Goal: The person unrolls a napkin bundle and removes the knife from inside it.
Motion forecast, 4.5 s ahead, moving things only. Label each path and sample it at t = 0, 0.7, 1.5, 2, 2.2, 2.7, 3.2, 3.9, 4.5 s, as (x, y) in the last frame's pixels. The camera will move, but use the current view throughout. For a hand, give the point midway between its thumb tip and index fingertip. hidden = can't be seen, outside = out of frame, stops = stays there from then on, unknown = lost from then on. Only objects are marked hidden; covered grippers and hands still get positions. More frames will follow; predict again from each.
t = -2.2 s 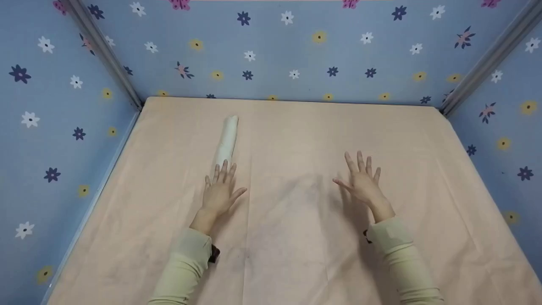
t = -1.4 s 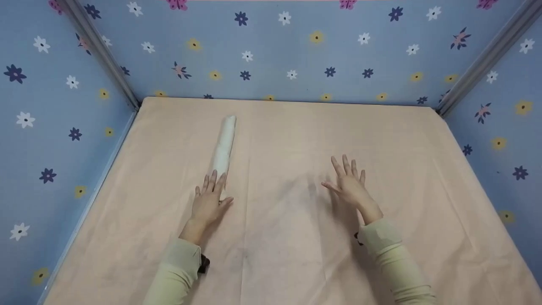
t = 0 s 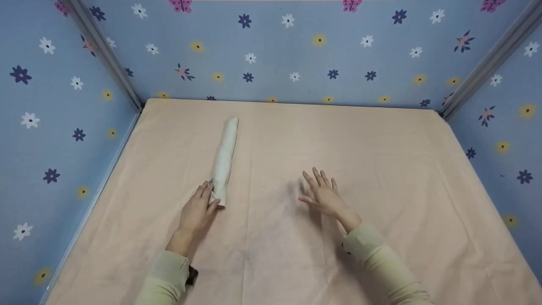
left hand: (210, 187) (200, 190) (191, 189) (194, 190) (195, 192) stops
right hand: (295, 180) (277, 183) unknown

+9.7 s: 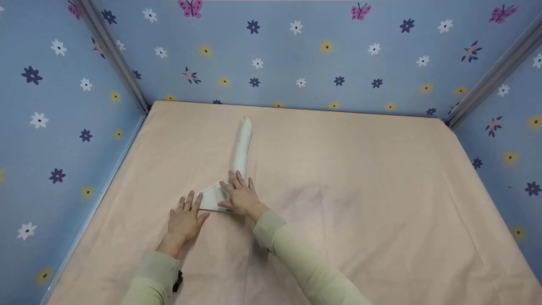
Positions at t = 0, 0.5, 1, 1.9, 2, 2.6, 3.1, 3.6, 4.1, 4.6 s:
pale green cloth napkin: (238, 167) hidden hidden (243, 174) (243, 174) (245, 174) (246, 175) (246, 174) (246, 170) (248, 166)

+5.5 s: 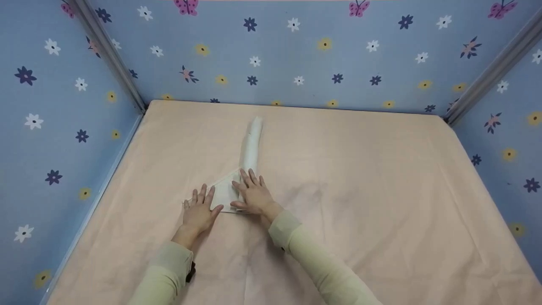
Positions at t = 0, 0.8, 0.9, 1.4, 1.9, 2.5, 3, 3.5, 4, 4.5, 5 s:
right hand: (226, 188) (232, 191) (233, 190) (238, 190) (243, 190) unknown

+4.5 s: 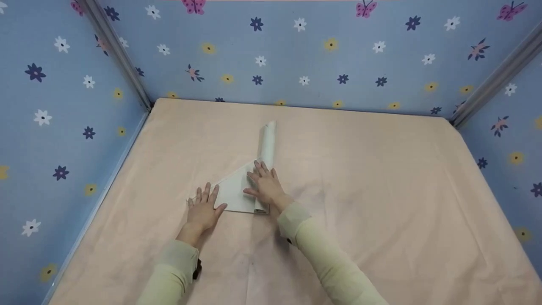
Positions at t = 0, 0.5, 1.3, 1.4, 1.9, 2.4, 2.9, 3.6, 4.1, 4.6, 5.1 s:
pale green cloth napkin: (251, 174) (252, 174) (254, 175) (254, 175) (255, 176) (258, 176) (259, 177) stops

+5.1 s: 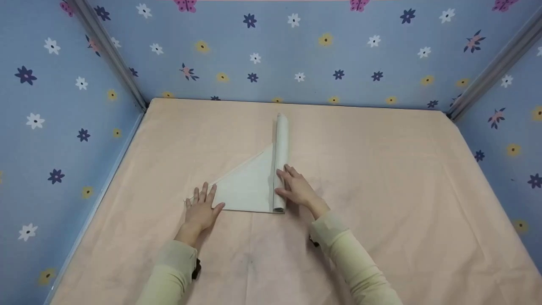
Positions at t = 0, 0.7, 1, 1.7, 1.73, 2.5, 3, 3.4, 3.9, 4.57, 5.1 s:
right hand: (270, 176) (257, 174) (256, 175) (260, 178) (260, 178) (266, 179) (272, 179) (276, 178) (280, 178) (284, 178) (287, 178)

